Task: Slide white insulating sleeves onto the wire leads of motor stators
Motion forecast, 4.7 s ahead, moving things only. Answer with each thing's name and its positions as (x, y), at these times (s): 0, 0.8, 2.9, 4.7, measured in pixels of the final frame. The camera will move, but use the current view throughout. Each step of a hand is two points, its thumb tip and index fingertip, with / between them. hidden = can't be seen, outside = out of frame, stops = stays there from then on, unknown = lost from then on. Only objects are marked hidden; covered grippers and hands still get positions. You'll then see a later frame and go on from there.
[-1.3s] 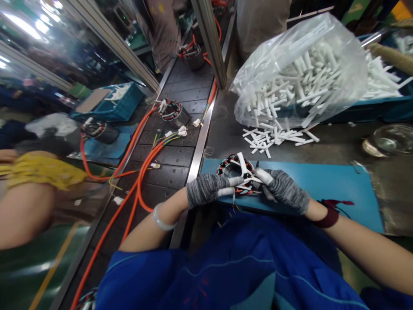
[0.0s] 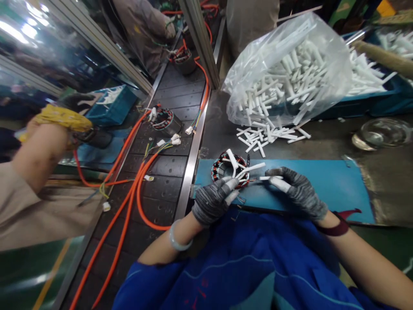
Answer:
motor stator with orange cable: (229, 172) (229, 173) (128, 206) (64, 262)
motor stator with orange cable: (166, 123) (166, 123) (166, 123) (229, 184)
white insulating sleeve: (270, 178) (251, 187) hidden hidden
left hand: (237, 189)/(238, 179) (239, 192)/(240, 181) (143, 199)/(129, 198) (245, 197)/(247, 158)
right hand: (268, 180)/(265, 175) (247, 189)/(243, 188) (284, 191)/(272, 187) (264, 183)/(259, 176)

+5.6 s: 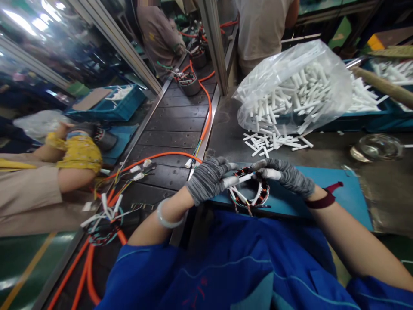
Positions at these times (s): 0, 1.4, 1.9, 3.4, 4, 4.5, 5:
motor stator with orange cable: (249, 189) (250, 190) (255, 191) (253, 177) stops
white insulating sleeve: (292, 168) (292, 168) (292, 168) (299, 184) (272, 178) (272, 179) (285, 179)
left hand: (238, 177)/(238, 165) (251, 187)/(241, 184) (266, 193)/(257, 183) (249, 196)/(255, 185) (249, 199)/(260, 189) (252, 198)/(264, 187) (260, 201)/(262, 187)
right hand: (259, 173)/(250, 169) (248, 187)/(248, 182) (271, 188)/(266, 187) (301, 185)/(296, 181) (276, 177)/(265, 175) (278, 176)/(264, 173) (279, 164)/(280, 158)

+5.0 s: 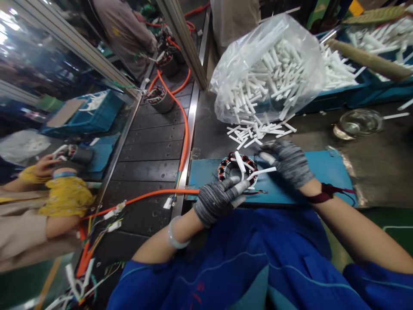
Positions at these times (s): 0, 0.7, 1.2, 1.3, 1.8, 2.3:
white insulating sleeve: hidden (270, 200) (278, 194) (274, 194) (271, 189) (264, 190)
right hand: (262, 155)/(263, 148) (265, 185)/(259, 179) (285, 171)/(284, 163) (281, 170)/(282, 162) (277, 166)/(275, 162) (266, 193)/(264, 188)

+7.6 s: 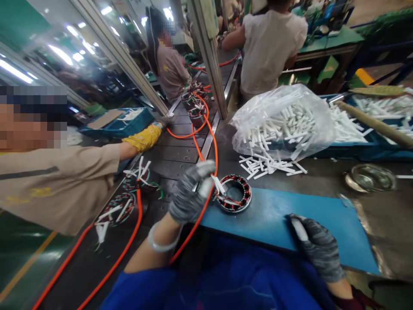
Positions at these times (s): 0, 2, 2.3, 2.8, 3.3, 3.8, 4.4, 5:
motor stator with orange cable: (234, 194) (241, 214) (242, 208) (247, 211) (245, 211) (245, 209) (249, 209) (244, 208)
left hand: (209, 176)/(215, 163) (230, 201)/(226, 194) unknown
right hand: (294, 222)/(291, 215) (261, 195)/(266, 203) (256, 201)/(267, 214) (265, 219)/(256, 201) (243, 209)/(242, 202) (245, 208)/(244, 204) (261, 208)/(259, 200) (259, 216)/(260, 207)

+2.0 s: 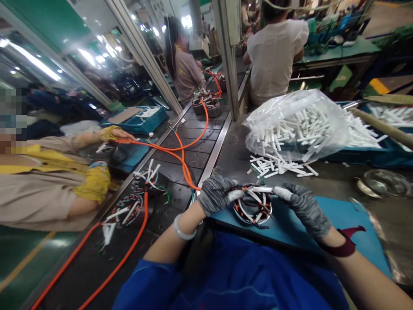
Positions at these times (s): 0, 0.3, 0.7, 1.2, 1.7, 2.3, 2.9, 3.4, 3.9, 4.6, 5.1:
white insulating sleeve: hidden hidden hidden hidden hidden hidden hidden hidden (290, 200) (272, 216) (258, 228)
right hand: (273, 189)/(277, 198) (269, 193)/(279, 207) (278, 210)/(269, 194) (256, 201)/(254, 196) (257, 201)/(255, 198) (273, 201)/(270, 196) (270, 209)/(270, 203) (260, 176)/(254, 174) (283, 210)/(284, 205) (274, 218)/(265, 209) (261, 232)/(255, 231)

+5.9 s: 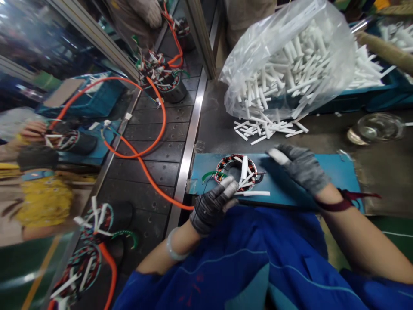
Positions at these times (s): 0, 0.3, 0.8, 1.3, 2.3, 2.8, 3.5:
white insulating sleeve: hidden hidden (276, 171) (260, 182) (257, 178) (257, 179) (266, 178)
right hand: (265, 149)/(264, 149) (254, 141)/(251, 138) (276, 173)/(270, 169) (257, 181)/(257, 180) (255, 183)/(250, 174) (254, 181)/(248, 179) (282, 183)/(277, 175)

